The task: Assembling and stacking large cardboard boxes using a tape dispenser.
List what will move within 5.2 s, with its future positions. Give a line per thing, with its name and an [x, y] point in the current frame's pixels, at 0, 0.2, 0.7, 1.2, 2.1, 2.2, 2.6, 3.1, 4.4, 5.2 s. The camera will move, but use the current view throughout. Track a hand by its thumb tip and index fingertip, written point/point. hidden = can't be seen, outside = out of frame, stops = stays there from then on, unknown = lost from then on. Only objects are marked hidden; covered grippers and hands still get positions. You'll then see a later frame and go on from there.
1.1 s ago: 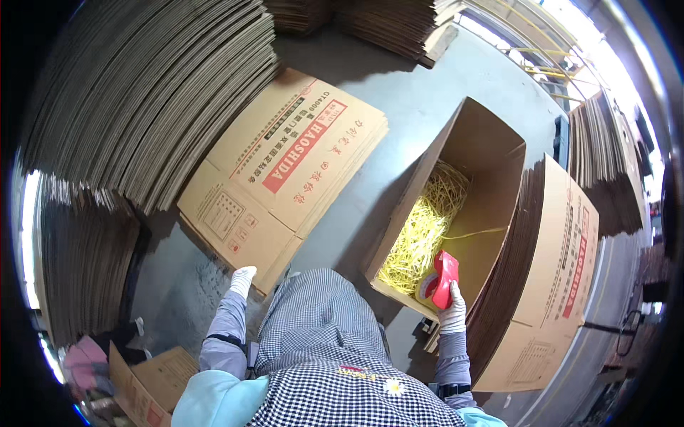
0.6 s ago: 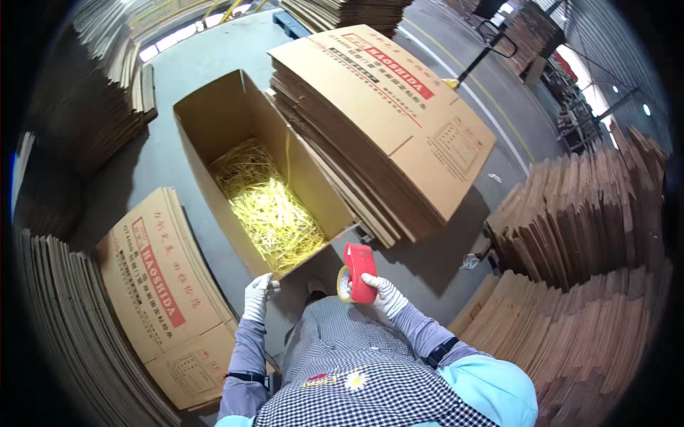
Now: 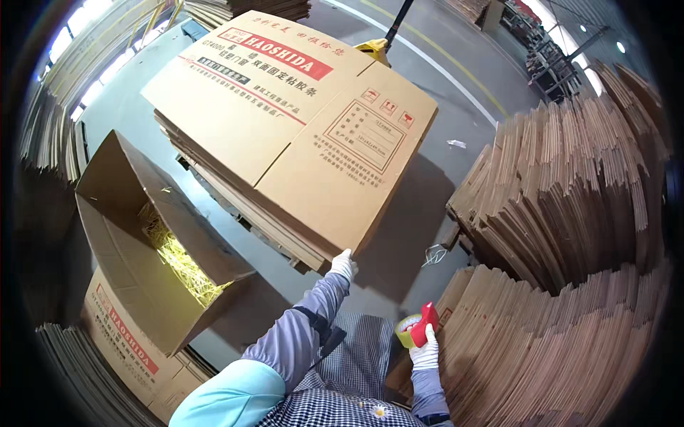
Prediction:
red tape dispenser: [419, 327] [433, 339] [405, 260] [394, 250] [358, 215] [349, 215] [300, 207] [295, 204] [412, 179] [386, 262]
flattened HAOSHIDA cardboard box: [291, 114] [314, 116] [307, 118] [268, 157] [234, 219] stops
left hand: [354, 249]/[357, 252] [348, 246]/[355, 253] [308, 258]/[311, 264] [309, 324]/[291, 312] [277, 237]/[324, 211] [274, 233]/[320, 202] [233, 257]/[237, 251] [212, 278]/[208, 283] [379, 164]/[385, 161] [313, 326]/[307, 324]
right hand: [429, 323]/[421, 318] [447, 337]/[438, 331] [424, 244]/[407, 246] [408, 186]/[397, 191] [386, 222]/[360, 210] [378, 221]/[352, 207] [303, 205]/[305, 198] [287, 205]/[294, 192] [430, 173]/[426, 172] [391, 263]/[389, 246]

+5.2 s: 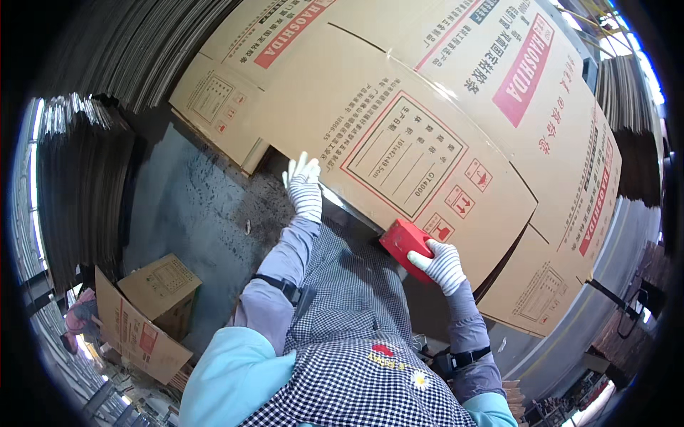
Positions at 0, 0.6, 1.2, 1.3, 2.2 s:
red tape dispenser: [408, 249] [445, 281] [479, 285] [499, 291] hidden
flattened HAOSHIDA cardboard box: [440, 85] [438, 88] [437, 92] [437, 92] [458, 96]
left hand: [323, 169]/[324, 162] [299, 146]/[296, 156] [273, 153]/[267, 154] [322, 163]/[301, 152] [425, 269]/[432, 269]
right hand: [411, 255]/[425, 251] [437, 278]/[452, 282] [476, 280]/[483, 287] [492, 283]/[496, 288] [513, 291]/[509, 279]

